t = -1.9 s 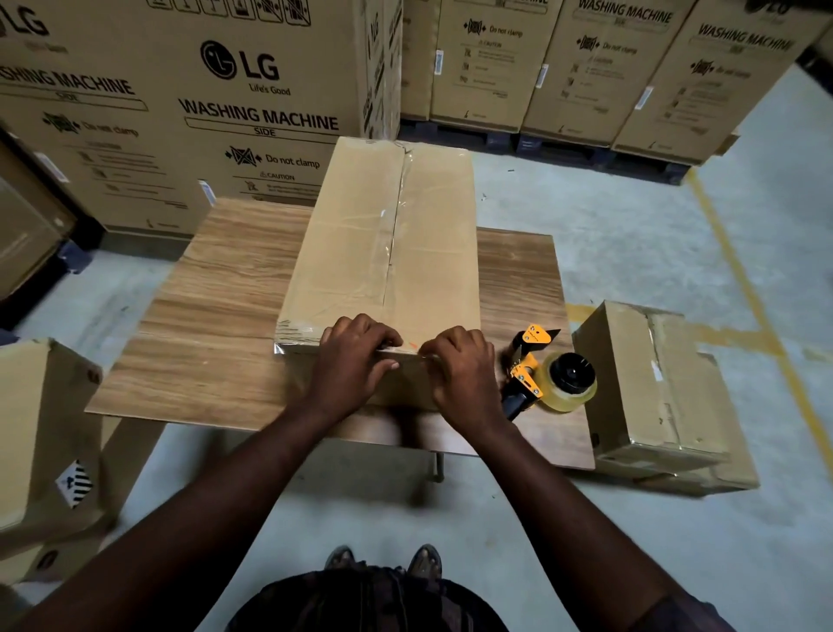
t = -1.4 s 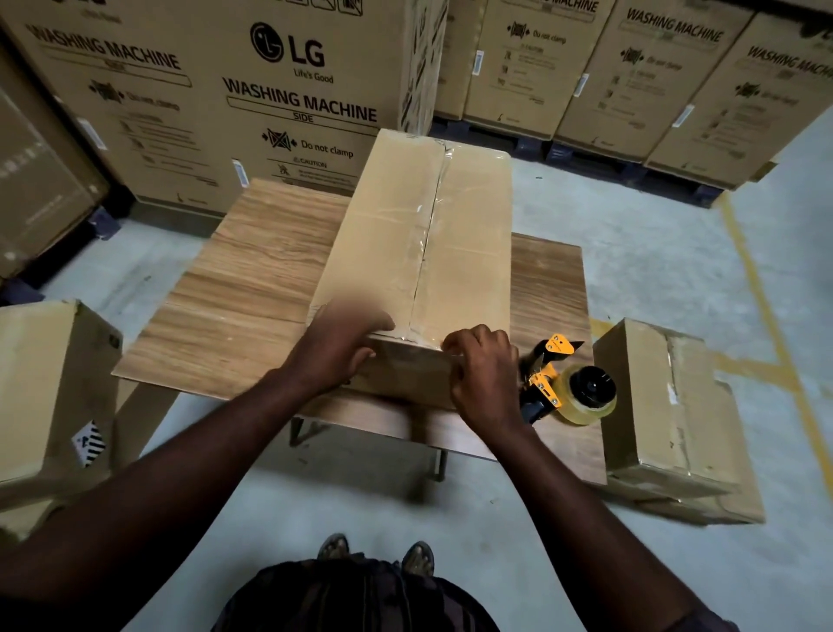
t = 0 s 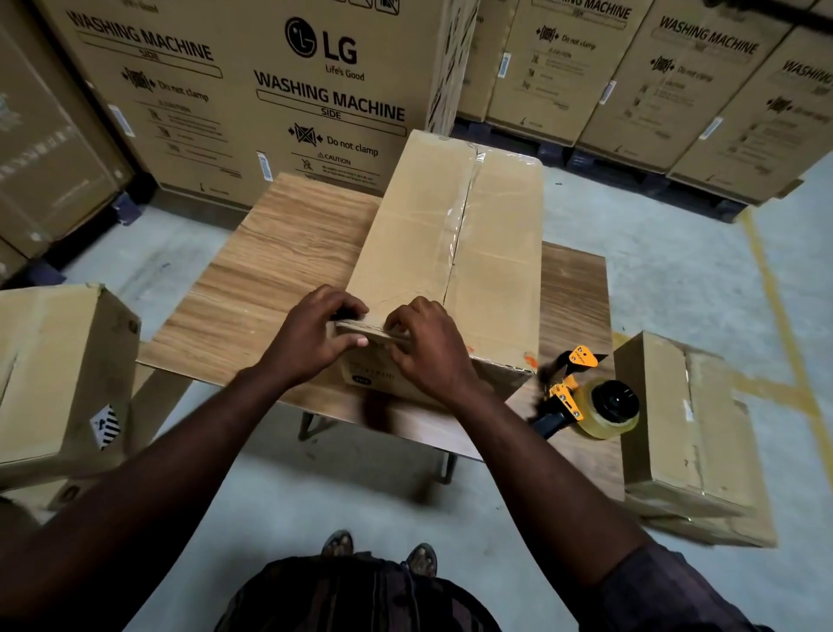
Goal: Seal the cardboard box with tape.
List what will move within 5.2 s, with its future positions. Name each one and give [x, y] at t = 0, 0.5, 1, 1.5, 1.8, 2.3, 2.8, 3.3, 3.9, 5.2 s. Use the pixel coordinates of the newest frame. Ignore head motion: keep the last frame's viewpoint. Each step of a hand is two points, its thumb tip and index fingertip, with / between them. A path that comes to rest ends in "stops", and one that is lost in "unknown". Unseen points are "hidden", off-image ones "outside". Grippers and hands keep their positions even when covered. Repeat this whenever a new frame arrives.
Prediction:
cardboard box with clear tape and orange corner mark: [453, 254] [449, 258] [449, 257] [452, 257] [451, 258] [456, 256] [458, 256] [470, 253] [455, 251] [455, 255]
left hand: [363, 342]/[363, 312] [349, 335]/[331, 327] [322, 347]/[337, 341] [324, 339]/[312, 300] [350, 345]/[335, 297] [370, 371]/[372, 305] [389, 371]/[408, 315] [456, 369]/[444, 325] [447, 323]/[448, 295] [448, 298]/[449, 287]
right hand: [392, 345]/[390, 327] [363, 333]/[374, 320] [348, 326]/[364, 318] [362, 331]/[367, 318] [373, 328]/[370, 311] [457, 389]/[479, 337] [467, 400]/[485, 344] [498, 401]/[512, 356] [437, 279]/[454, 256] [477, 165]/[495, 152]

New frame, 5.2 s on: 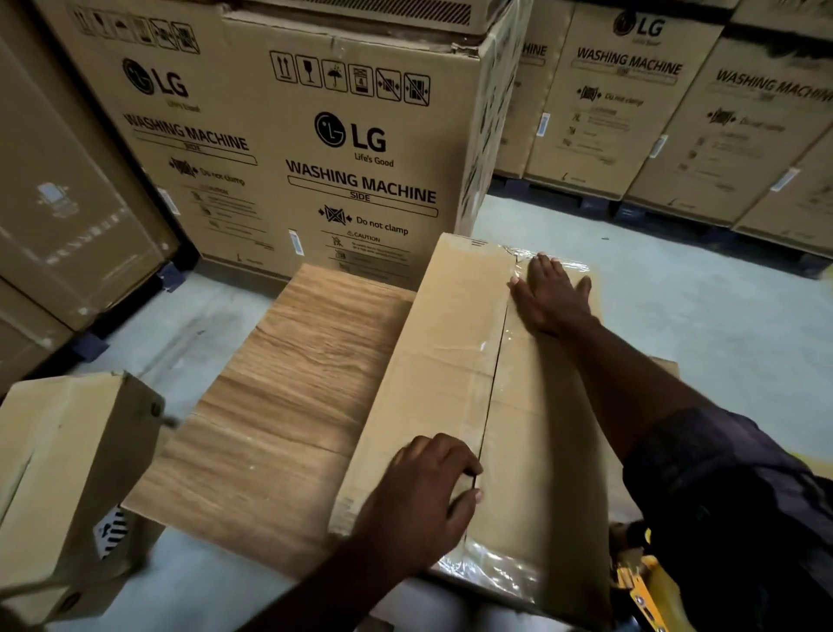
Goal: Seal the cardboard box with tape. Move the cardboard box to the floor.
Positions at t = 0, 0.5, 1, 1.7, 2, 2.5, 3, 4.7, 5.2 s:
cardboard box with clear tape and orange corner mark: [488, 404] [492, 407] [488, 407] [494, 399] [494, 405] [492, 404] [491, 432] outside outside
left hand: [478, 492]/[478, 472] [501, 412]/[494, 369] [505, 317]/[508, 287] [512, 271]/[512, 243] [481, 263]/[466, 232] [443, 315]/[446, 305] [428, 363]/[439, 357] outside unknown
right hand: [515, 279]/[537, 259] [506, 314]/[536, 292] [516, 309]/[533, 285] [514, 272]/[533, 253] [559, 285]/[598, 276] [581, 343]/[571, 362] [600, 404]/[568, 403] outside unknown

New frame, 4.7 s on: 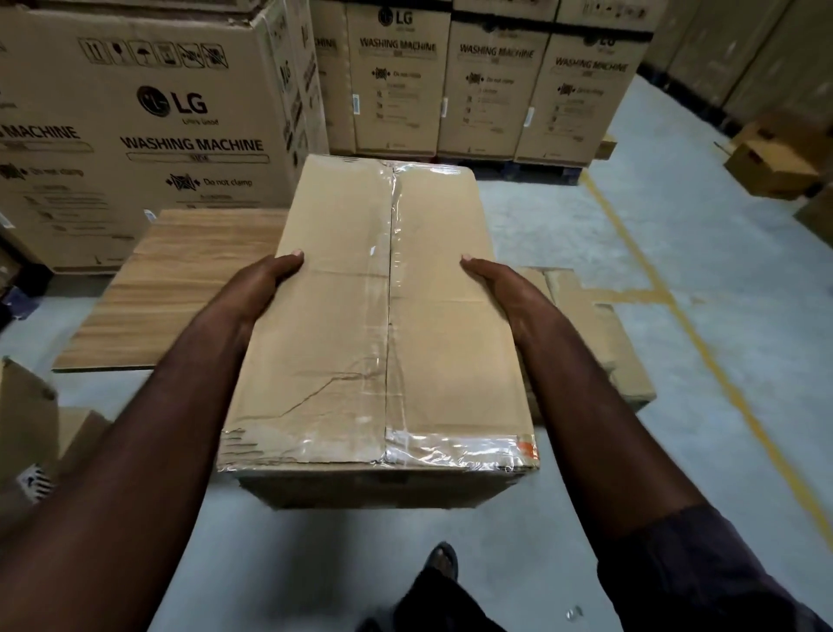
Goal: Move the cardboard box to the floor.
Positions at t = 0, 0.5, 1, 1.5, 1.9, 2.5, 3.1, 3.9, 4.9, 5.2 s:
cardboard box with clear tape and orange corner mark: [387, 319] [568, 334] [753, 347] [772, 306] [751, 287] [742, 264] [688, 284] [628, 311] [625, 316] [636, 307]
left hand: [303, 255]/[317, 265] [523, 272]/[522, 285] [716, 283]/[718, 286] [735, 257]/[727, 260] [728, 233]/[685, 241] [723, 235]/[694, 240] [665, 273]/[651, 268] [612, 312]/[599, 302] [615, 330]/[596, 315] [630, 328]/[608, 319]

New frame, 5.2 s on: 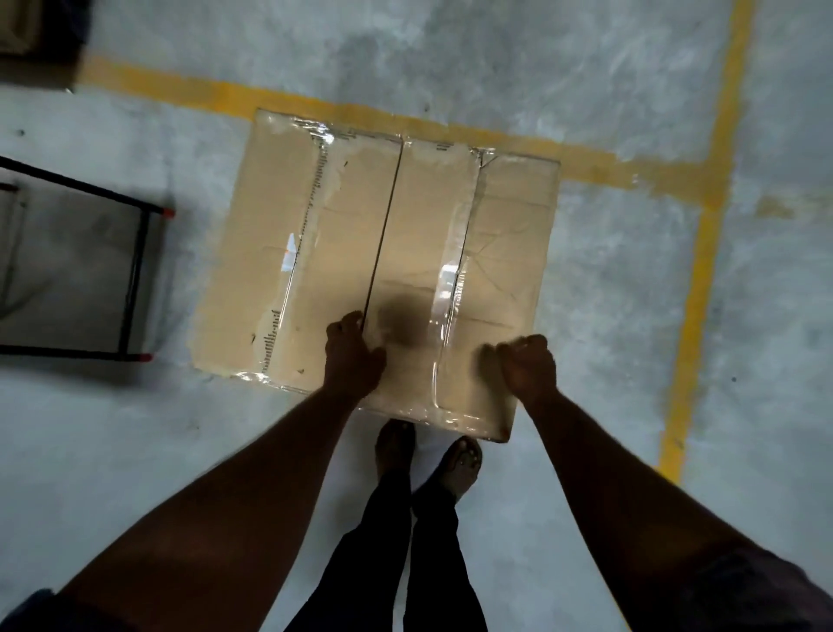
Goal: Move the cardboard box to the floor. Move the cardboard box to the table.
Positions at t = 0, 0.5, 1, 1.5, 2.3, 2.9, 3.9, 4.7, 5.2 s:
left hand: [381, 352]/[357, 315] [276, 457]/[242, 415] outside outside outside outside outside outside outside
right hand: [501, 345]/[523, 349] [410, 444]/[441, 414] outside outside outside outside outside outside outside

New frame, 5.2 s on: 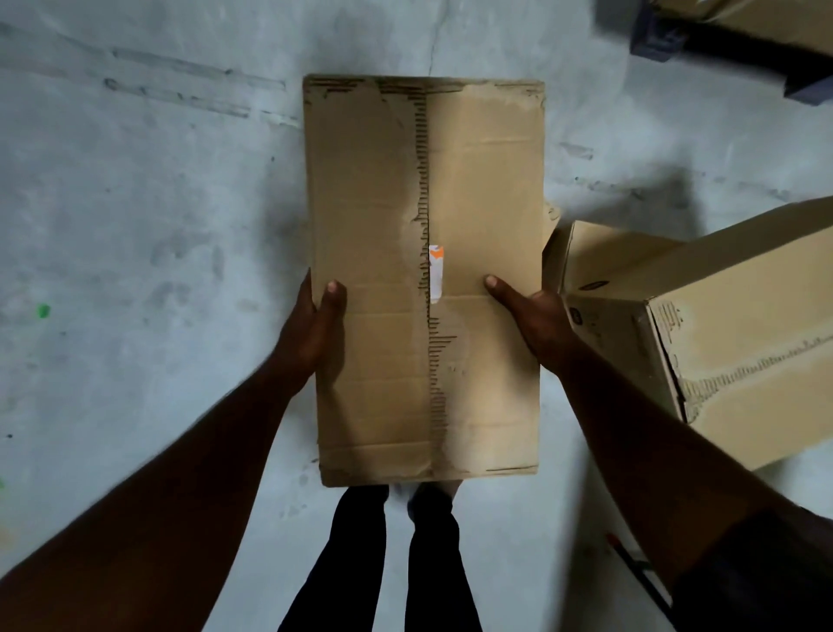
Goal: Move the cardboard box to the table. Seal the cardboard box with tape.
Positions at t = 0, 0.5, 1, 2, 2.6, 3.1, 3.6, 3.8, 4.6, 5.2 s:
cardboard box with torn seam and white-orange sticker: [427, 280] [447, 308] [541, 425] hidden hidden outside outside outside hidden hidden
left hand: [335, 278]/[327, 268] [347, 306]/[340, 289] [428, 508]/[379, 377] unknown
right hand: [488, 284]/[496, 279] [523, 316]/[527, 305] [729, 477]/[733, 431] unknown

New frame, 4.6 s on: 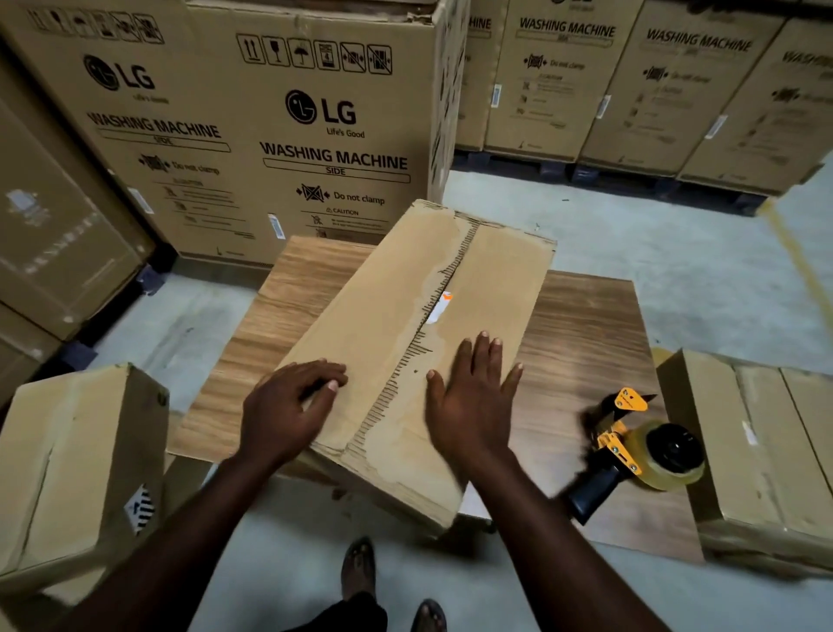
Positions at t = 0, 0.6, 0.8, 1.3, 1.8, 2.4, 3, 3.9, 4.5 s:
cardboard box with torn seam and white-orange sticker: [416, 349] [388, 311] [391, 315] [394, 320] [435, 305] [440, 308] stops
orange and black tape dispenser: [640, 451] [640, 451] [640, 451] [640, 451] [640, 451] [640, 451] [637, 446] [678, 241] [516, 231]
left hand: [331, 383]/[341, 378] [341, 350]/[342, 331] [350, 363]/[344, 335] [340, 348]/[338, 331] [347, 288]/[358, 264] [403, 298]/[399, 272] [418, 304]/[412, 281] [561, 279]/[584, 300] [423, 255]/[460, 269]
right hand: [434, 370]/[468, 340] [366, 352]/[389, 314] [451, 281]/[479, 259] [506, 245]/[539, 245] [556, 318]/[613, 321] [628, 378]/[618, 375] [590, 452]/[587, 463] [625, 294]/[637, 298] [522, 288]/[531, 283]

